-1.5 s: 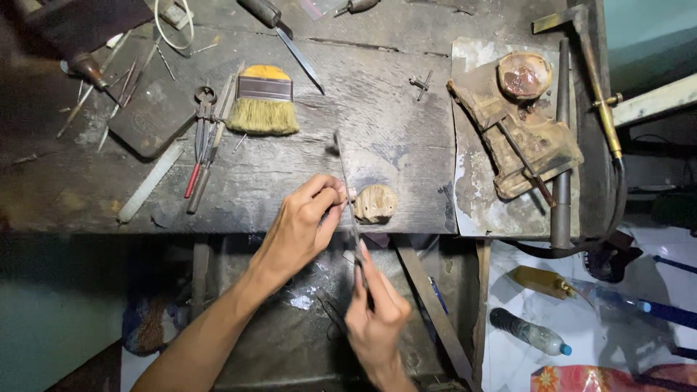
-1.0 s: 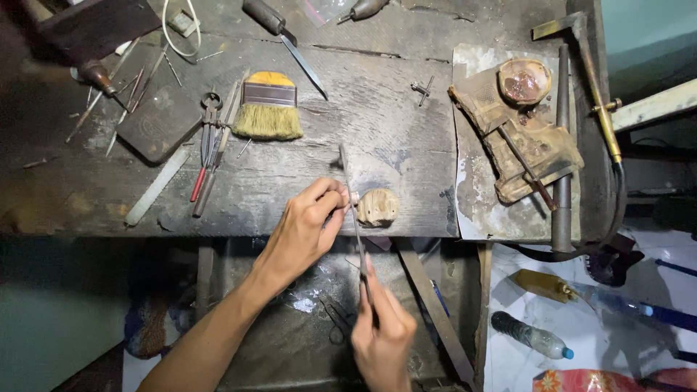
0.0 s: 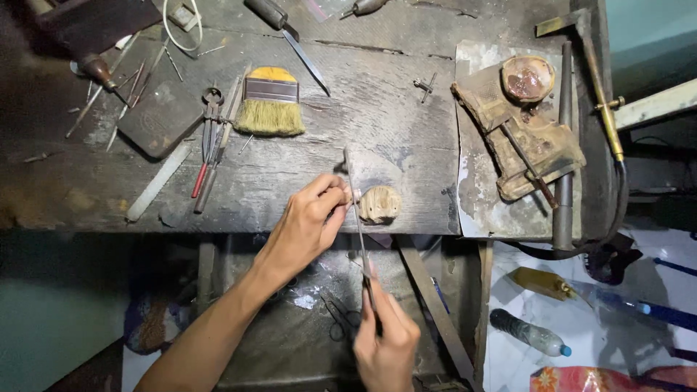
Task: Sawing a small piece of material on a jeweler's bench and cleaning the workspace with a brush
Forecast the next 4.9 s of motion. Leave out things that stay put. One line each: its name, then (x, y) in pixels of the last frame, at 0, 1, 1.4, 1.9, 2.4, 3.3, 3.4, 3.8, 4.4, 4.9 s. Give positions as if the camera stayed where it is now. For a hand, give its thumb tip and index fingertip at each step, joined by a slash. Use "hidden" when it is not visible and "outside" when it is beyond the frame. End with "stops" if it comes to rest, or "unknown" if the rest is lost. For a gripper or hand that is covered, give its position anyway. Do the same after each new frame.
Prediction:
jeweler's saw: (362, 242) (362, 247) (364, 236) (364, 243) (405, 227) (403, 226) stops
left hand: (343, 204)/(341, 208) (344, 204)/(344, 207) (345, 205)/(345, 206) (343, 203)/(345, 205) (352, 205)/(355, 189) (350, 210)/(353, 191) (351, 210)/(354, 191) (350, 212)/(349, 176) (345, 211)/(346, 169) (350, 214)/(346, 168)
right hand: (367, 299)/(369, 271) (366, 307)/(366, 288) (361, 294)/(367, 270) (364, 303)/(373, 282) (393, 291)/(396, 268) (390, 273)/(397, 251) (390, 274)/(395, 253) (388, 274)/(393, 257) (389, 275)/(393, 254) (387, 274)/(385, 266)

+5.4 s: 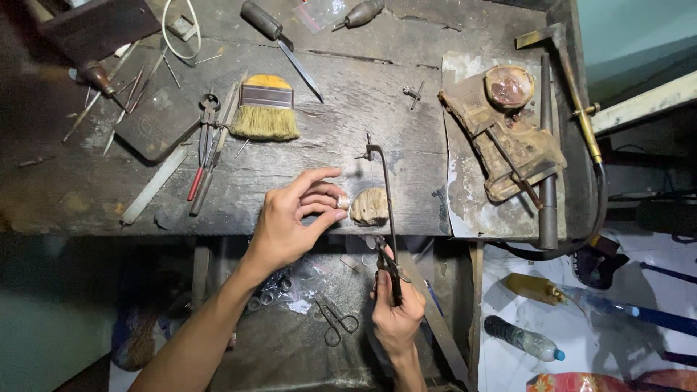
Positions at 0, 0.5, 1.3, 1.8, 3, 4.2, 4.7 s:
jeweler's saw: (392, 226) (391, 227) (393, 231) (407, 232) (402, 233) (399, 233) (442, 191)
small silver ring: (343, 203) (339, 202) (337, 203) (338, 201) (340, 204) (338, 205) (316, 213)
left hand: (345, 216)/(339, 175) (344, 215)/(332, 171) (342, 213)/(331, 169) (342, 213)/(336, 179) (344, 214)/(329, 198) (342, 215)/(334, 196) (326, 276)/(331, 270)
right hand: (382, 274)/(387, 253) (383, 276)/(387, 256) (388, 280)/(387, 264) (391, 278)/(397, 260) (389, 281)/(395, 262) (392, 280)/(404, 260) (465, 217)/(481, 202)

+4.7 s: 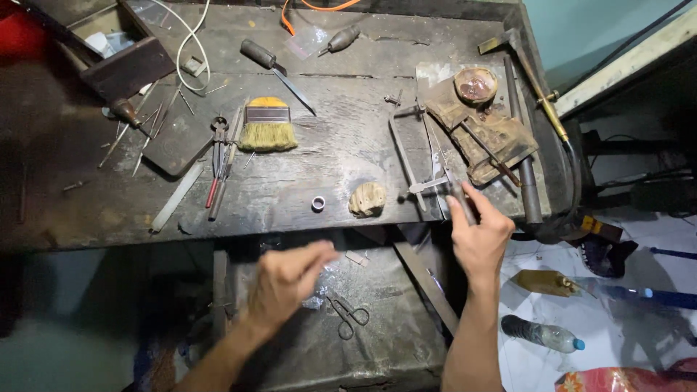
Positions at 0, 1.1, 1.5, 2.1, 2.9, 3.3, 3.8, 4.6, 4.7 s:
small silver ring: (318, 204) (305, 270) (294, 263) (286, 260) (300, 262) (323, 268) (325, 263) (327, 256) (320, 257)
wide yellow paintbrush: (267, 123) (270, 129) (335, 166) (330, 210) (361, 257) (355, 259) (363, 279) (391, 269) (360, 263)
left hand: (331, 259)/(336, 253) (315, 275)/(307, 275) (300, 270)/(296, 267) (290, 267)/(287, 268) (301, 271)/(296, 246) (328, 272)/(327, 261) (326, 269)/(342, 266) (329, 271)/(314, 257) (321, 266)/(306, 254)
right hand: (451, 198)/(463, 183) (288, 119)/(291, 118) (338, 181)/(324, 179) (363, 249)/(330, 201) (362, 277)/(392, 242) (362, 273)/(367, 246) (360, 292)/(369, 265) (381, 290)/(390, 273) (366, 283)/(369, 271)

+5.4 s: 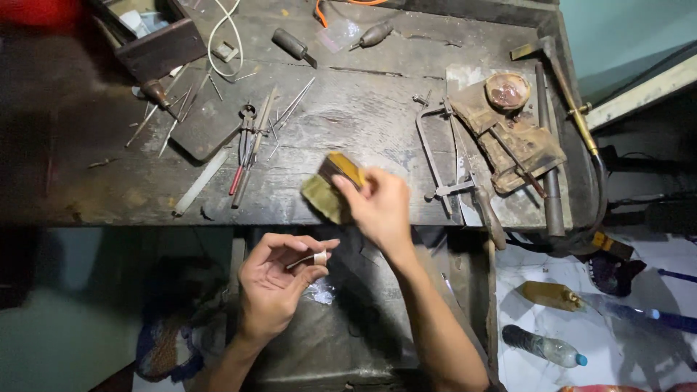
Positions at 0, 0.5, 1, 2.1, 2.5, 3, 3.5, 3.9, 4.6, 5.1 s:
jeweler's saw: (454, 182) (454, 182) (454, 182) (404, 243) (344, 249) (344, 258) (350, 270) (403, 255) (440, 254) (447, 254)
small silver ring: (321, 258) (330, 249) (331, 217) (342, 197) stops
wide yellow paintbrush: (335, 185) (304, 143) (304, 143) (304, 143) (304, 143) (304, 143) (304, 143) (304, 143) (307, 136) (273, 120)
white wax stick: (202, 182) (202, 182) (202, 182) (234, 199) (312, 254) (312, 258) (272, 238) (199, 179) stops
left hand: (325, 270)/(303, 250) (331, 260)/(309, 235) (335, 225)/(330, 205) (225, 222)/(229, 210) (296, 259)/(316, 253) (297, 261)/(320, 260) (264, 236)/(282, 224) (193, 191)/(181, 174) (331, 169)/(320, 134) (295, 152)/(284, 124)
right hand: (340, 177)/(354, 191) (385, 247)/(376, 250) (528, 351)/(528, 295) (393, 288)/(397, 277) (359, 304)/(358, 285) (362, 312)/(360, 288) (368, 316)/(366, 301) (398, 307)/(406, 296) (421, 301)/(429, 289) (424, 301)/(436, 292)

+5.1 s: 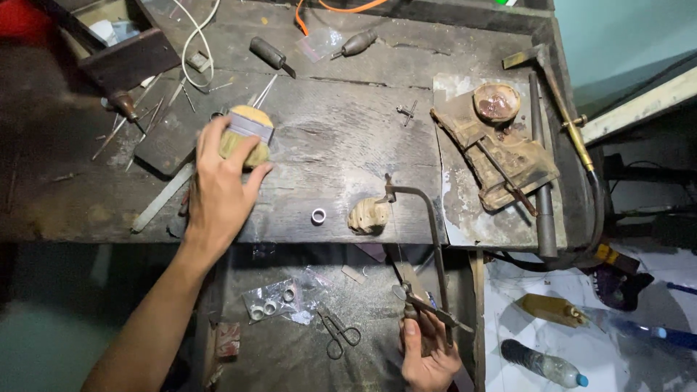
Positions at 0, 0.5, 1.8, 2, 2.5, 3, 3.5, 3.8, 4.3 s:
jeweler's saw: (433, 274) (435, 252) (389, 230) (359, 230) (364, 226) (339, 226) stops
small silver ring: (318, 217) (344, 212) (347, 209) stops
left hand: (270, 167)/(257, 139) (345, 218)/(347, 205) (348, 211)/(347, 202) (347, 214)/(346, 197) (349, 213)/(347, 205) (337, 210)/(347, 200) (333, 207)/(346, 203) (333, 208)/(345, 202) (326, 210)/(342, 202)
right hand: (409, 324)/(421, 314) (397, 311)/(424, 275) (379, 284)/(388, 264) (375, 286)/(376, 261) (376, 278)/(379, 255) (361, 271)/(361, 249) stops

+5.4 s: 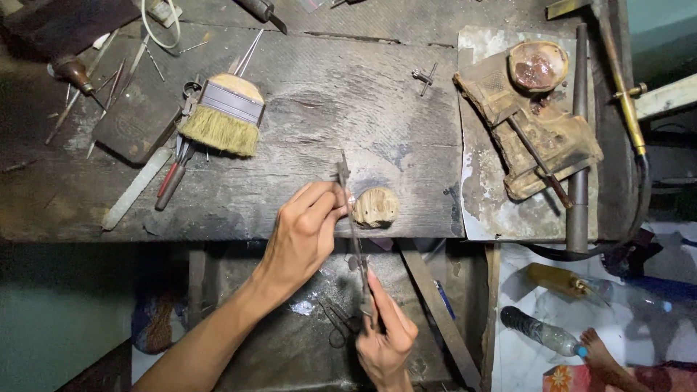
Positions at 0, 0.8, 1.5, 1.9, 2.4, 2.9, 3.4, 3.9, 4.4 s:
jeweler's saw: (358, 248) (366, 234) (344, 231) (343, 231) (342, 231) (352, 247) (400, 243) stops
left hand: (338, 204)/(342, 206) (359, 215)/(350, 197) (339, 211)/(335, 214) (343, 213)/(345, 205) (338, 212)/(344, 208) (333, 209)/(343, 212) (350, 213)/(350, 200) (356, 212)/(347, 200) (357, 213)/(348, 201)
right hand: (374, 310)/(373, 278) (381, 297)/(381, 269) (366, 282)/(366, 259) (366, 282)/(366, 259) (365, 282)/(365, 258) (368, 298)/(371, 274) (392, 296)/(387, 286) (391, 293)/(389, 277) (393, 293)/(385, 285)

